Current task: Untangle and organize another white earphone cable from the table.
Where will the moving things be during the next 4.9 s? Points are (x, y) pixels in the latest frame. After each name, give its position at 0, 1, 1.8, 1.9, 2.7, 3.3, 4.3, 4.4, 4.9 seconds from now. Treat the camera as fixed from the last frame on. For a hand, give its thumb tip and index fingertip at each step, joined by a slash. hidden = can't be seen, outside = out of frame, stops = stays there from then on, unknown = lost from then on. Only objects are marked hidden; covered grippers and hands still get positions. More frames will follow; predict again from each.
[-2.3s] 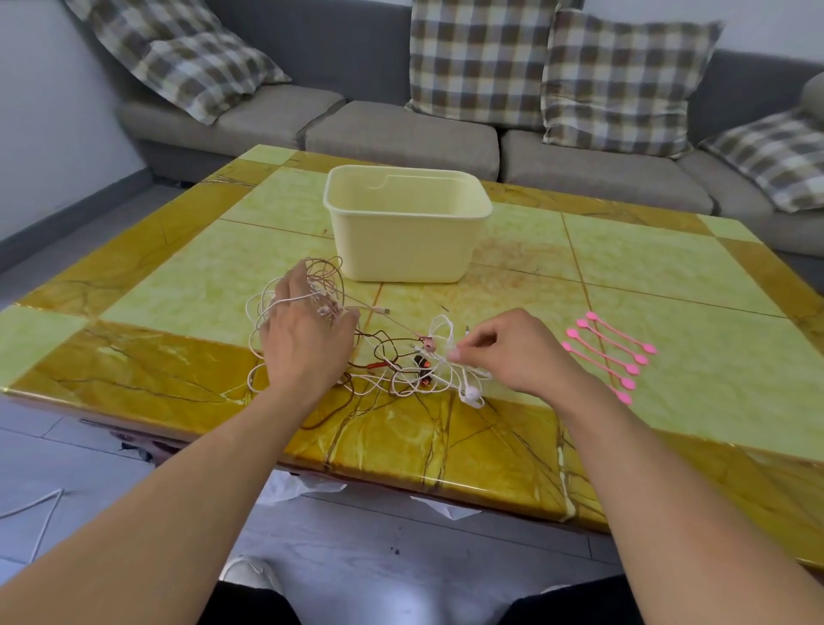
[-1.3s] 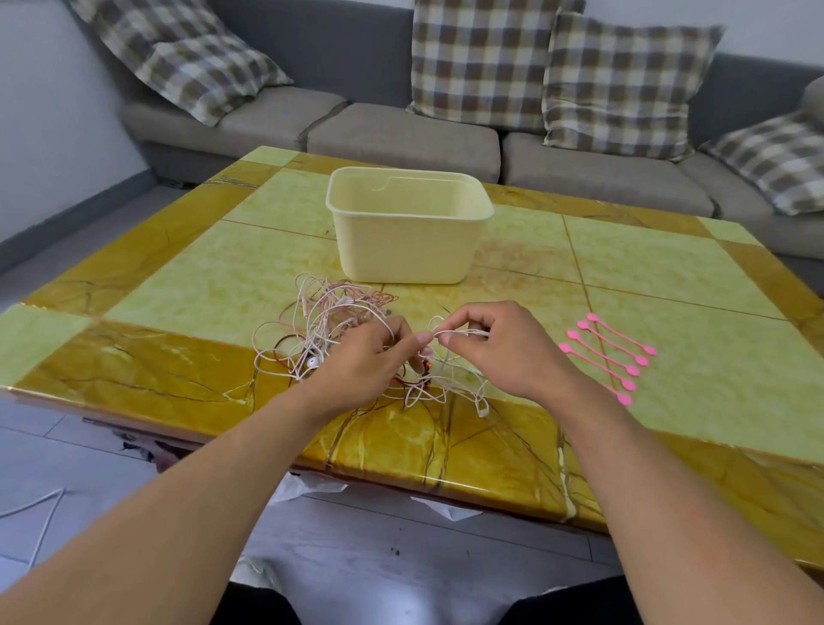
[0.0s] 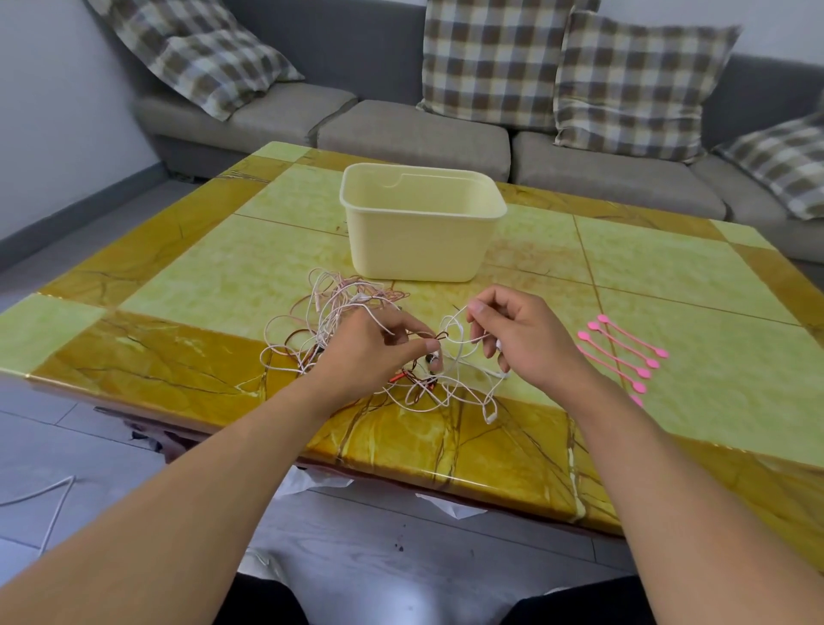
white earphone cable: (457, 371) (451, 377) (452, 374) (452, 374) (453, 374) (445, 379) (444, 382) (443, 383) (450, 381)
tangled bundle of red, pink and white earphones: (330, 325) (330, 324) (328, 322) (328, 322) (329, 321) (326, 322) (325, 323) (324, 323) (350, 334)
left hand: (438, 340)/(434, 339) (416, 313)/(425, 318) (408, 311)/(418, 310) (411, 314)/(419, 311) (412, 314)/(417, 320) (416, 325)/(420, 337) (410, 308)/(416, 305) (408, 306)/(414, 307) (357, 282)/(373, 298)
right hand: (473, 304)/(467, 323) (427, 342)/(439, 333) (439, 322)/(434, 314) (441, 320)/(434, 313) (431, 331)/(434, 323) (419, 345)/(423, 334) (423, 310)/(421, 316) (425, 312)/(422, 318) (443, 323)/(442, 333)

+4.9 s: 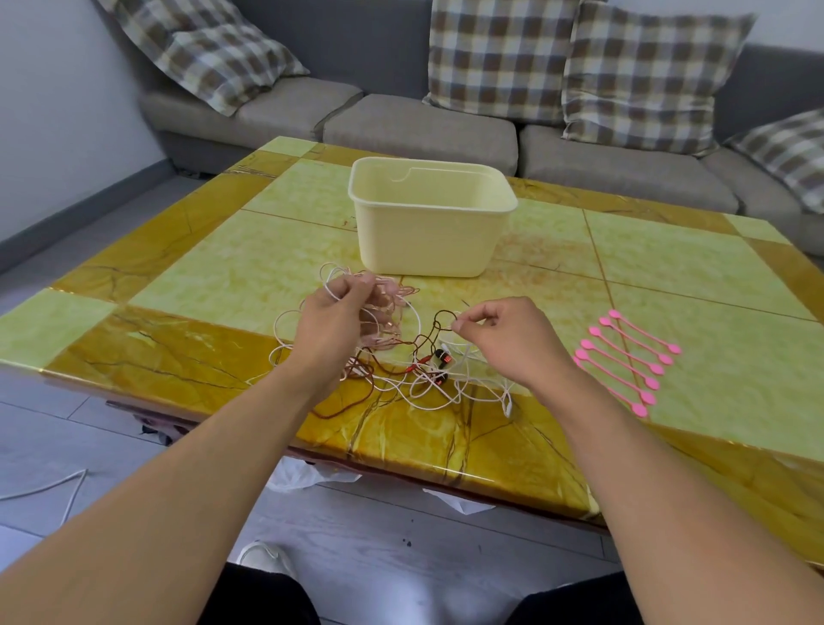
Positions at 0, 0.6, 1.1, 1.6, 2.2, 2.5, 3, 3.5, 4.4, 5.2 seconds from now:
white earphone cable: (461, 376) (469, 365) (471, 365) (470, 358) (459, 377) (445, 389) (423, 390) (424, 384) (453, 375) (471, 387)
tangled bundle of red, pink and white earphones: (360, 329) (340, 319) (344, 316) (344, 314) (368, 330) (369, 333) (365, 332) (359, 331) (358, 329) (371, 331)
left hand: (367, 277)/(383, 293) (435, 333)/(421, 302) (424, 318)/(428, 335) (414, 316)/(415, 341) (373, 292)/(387, 307) (374, 284)/(387, 299) (364, 287)/(381, 288) (318, 283)/(343, 280) (309, 303)/(286, 273) (322, 259)/(366, 313)
right hand: (453, 318)/(453, 328) (475, 280)/(482, 310) (476, 318)/(478, 304) (498, 279)/(492, 288) (443, 359)/(459, 351) (426, 365)/(437, 376) (409, 381)/(427, 383) (420, 368)/(432, 380) (455, 295)/(450, 304) (484, 363)/(489, 361)

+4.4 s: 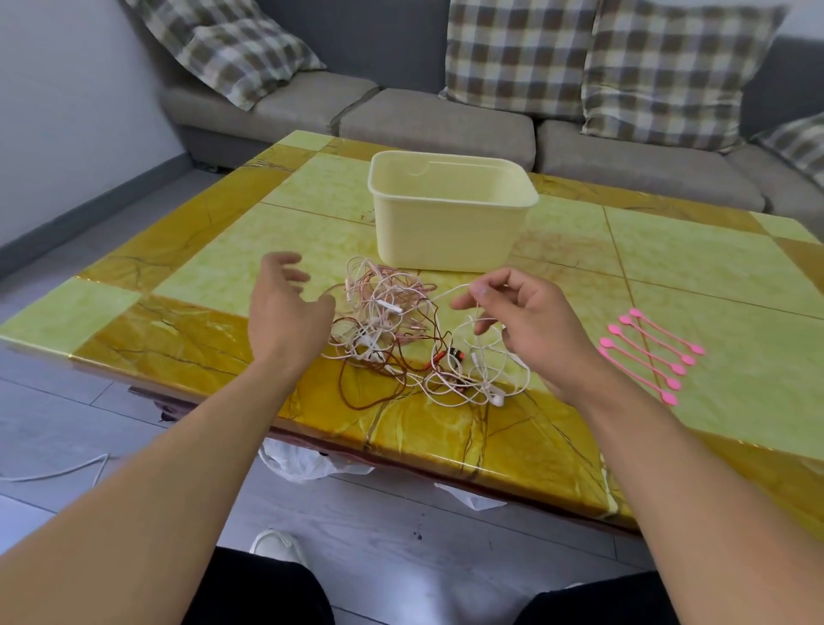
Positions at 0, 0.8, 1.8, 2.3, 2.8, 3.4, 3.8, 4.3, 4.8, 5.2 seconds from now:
white earphone cable: (474, 370) (490, 383) (484, 387) (484, 374) (470, 395) (458, 396) (480, 384) (489, 382) (508, 400) (511, 373)
tangled bundle of red, pink and white earphones: (377, 322) (390, 325) (369, 314) (381, 320) (385, 320) (374, 317) (377, 327) (363, 320) (347, 308) (341, 306)
left hand: (330, 295)/(308, 265) (344, 251)/(386, 306) (442, 332)/(438, 335) (390, 317)/(390, 296) (401, 312)/(405, 302) (409, 304)/(405, 318) (355, 290)/(353, 298) (305, 293)/(312, 250) (403, 364)/(424, 319) (402, 331)/(401, 313)
right hand: (477, 290)/(471, 298) (504, 359)/(509, 357) (463, 323)/(466, 347) (524, 265)/(530, 294) (444, 336)/(453, 347) (412, 347)/(420, 350) (475, 289)/(481, 295) (469, 338)/(473, 312) (474, 368)/(478, 368) (584, 233)/(585, 237)

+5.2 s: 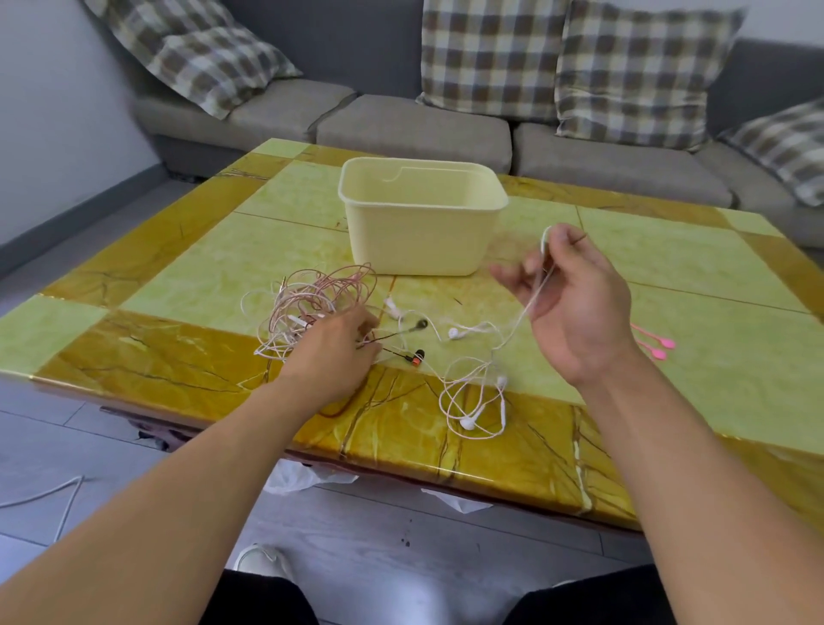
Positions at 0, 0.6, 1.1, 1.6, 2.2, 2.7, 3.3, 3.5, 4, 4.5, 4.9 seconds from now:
white earphone cable: (482, 376) (491, 410) (478, 416) (463, 404) (482, 407) (510, 289) (545, 326) (528, 341) (530, 355) (549, 340) (515, 351)
tangled bundle of red, pink and white earphones: (315, 314) (316, 322) (317, 321) (313, 321) (288, 320) (284, 319) (281, 316) (286, 323) (288, 325) (293, 320) (306, 330)
left hand: (376, 337)/(375, 319) (338, 292)/(353, 316) (338, 275)/(357, 333) (338, 277)/(356, 330) (327, 325)/(321, 313) (417, 357)/(401, 344) (341, 288)/(322, 314) (334, 306)/(324, 291) (477, 378)/(471, 366) (391, 331)/(387, 336) (285, 314)/(297, 245)
right hand: (546, 234)/(546, 239) (439, 377)/(448, 332) (407, 361)/(421, 347) (417, 301)/(414, 314) (456, 395)/(481, 367) (536, 257)/(516, 274) (559, 243)/(541, 280) (520, 265)/(512, 298) (511, 276)/(514, 309) (547, 265)/(551, 296) (499, 281)/(503, 311)

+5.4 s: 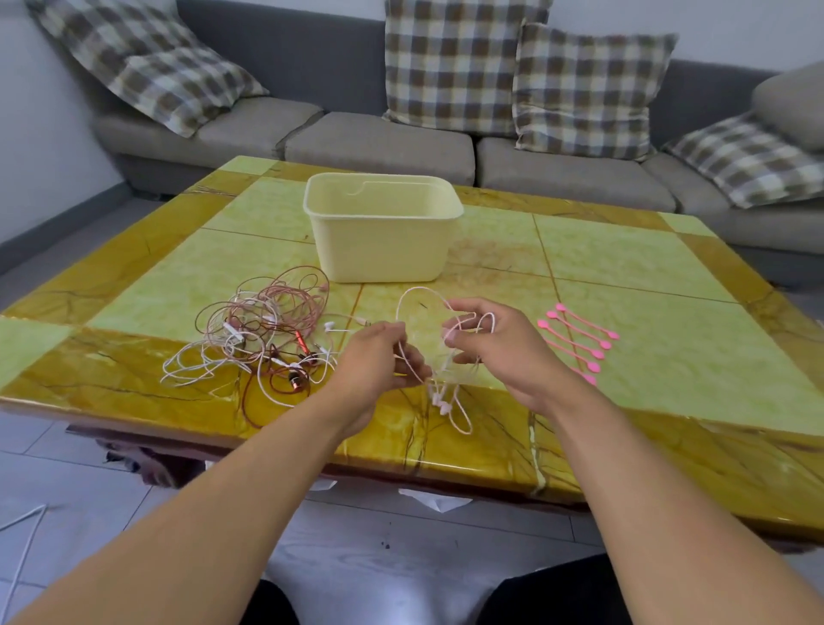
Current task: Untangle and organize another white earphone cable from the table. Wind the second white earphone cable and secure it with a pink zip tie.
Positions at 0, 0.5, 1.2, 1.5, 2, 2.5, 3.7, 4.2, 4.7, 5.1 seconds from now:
white earphone cable: (444, 367) (441, 378) (433, 377) (442, 383) (478, 365) (480, 359) (427, 375) (434, 376) (454, 384) (449, 396)
left hand: (399, 329)/(410, 344) (359, 314)/(373, 324) (396, 302)/(409, 316) (403, 309)/(412, 324) (450, 350)/(433, 377) (450, 351)/(439, 329) (407, 294)/(422, 312) (396, 307)/(389, 328) (434, 304)/(418, 341) (390, 294)/(407, 278)
right hand: (445, 334)/(442, 306) (478, 315)/(468, 309) (438, 391)/(443, 367) (464, 426)/(469, 401) (496, 345)/(499, 341) (496, 329)/(499, 327) (448, 344)/(480, 359) (482, 307)/(470, 324) (497, 308)/(480, 317) (459, 322)/(454, 320)

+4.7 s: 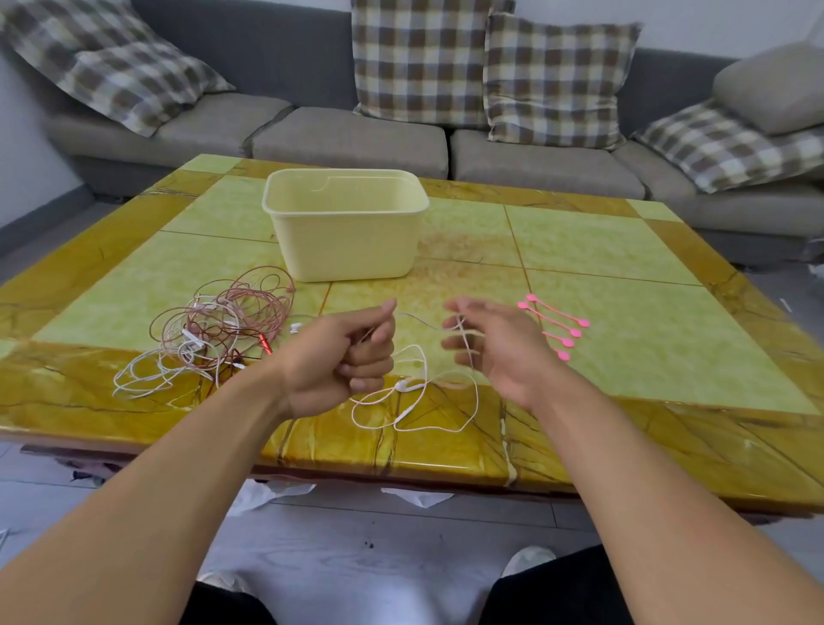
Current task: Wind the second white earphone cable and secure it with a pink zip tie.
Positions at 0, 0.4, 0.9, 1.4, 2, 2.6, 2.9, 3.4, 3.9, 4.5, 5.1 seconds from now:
white earphone cable: (418, 380) (415, 392) (395, 402) (398, 411) (436, 402) (423, 409) (403, 416) (426, 412) (408, 428) (433, 399) (392, 350)
left hand: (393, 300)/(377, 339) (350, 291)/(368, 275) (349, 292)/(348, 280) (343, 299)/(330, 276) (412, 340)/(452, 356) (406, 324)/(424, 296) (378, 331)/(379, 288) (422, 336)/(423, 360) (376, 332)/(375, 303) (421, 318)/(433, 347) (380, 319)/(399, 315)
right hand: (461, 301)/(444, 311) (422, 316)/(417, 315) (396, 359)/(392, 370) (406, 393)/(404, 401) (427, 302)/(438, 317) (403, 353)/(409, 376) (381, 395)/(394, 424) (435, 300)/(436, 326) (378, 394)/(401, 418) (433, 300)/(437, 328) (397, 342)/(395, 362)

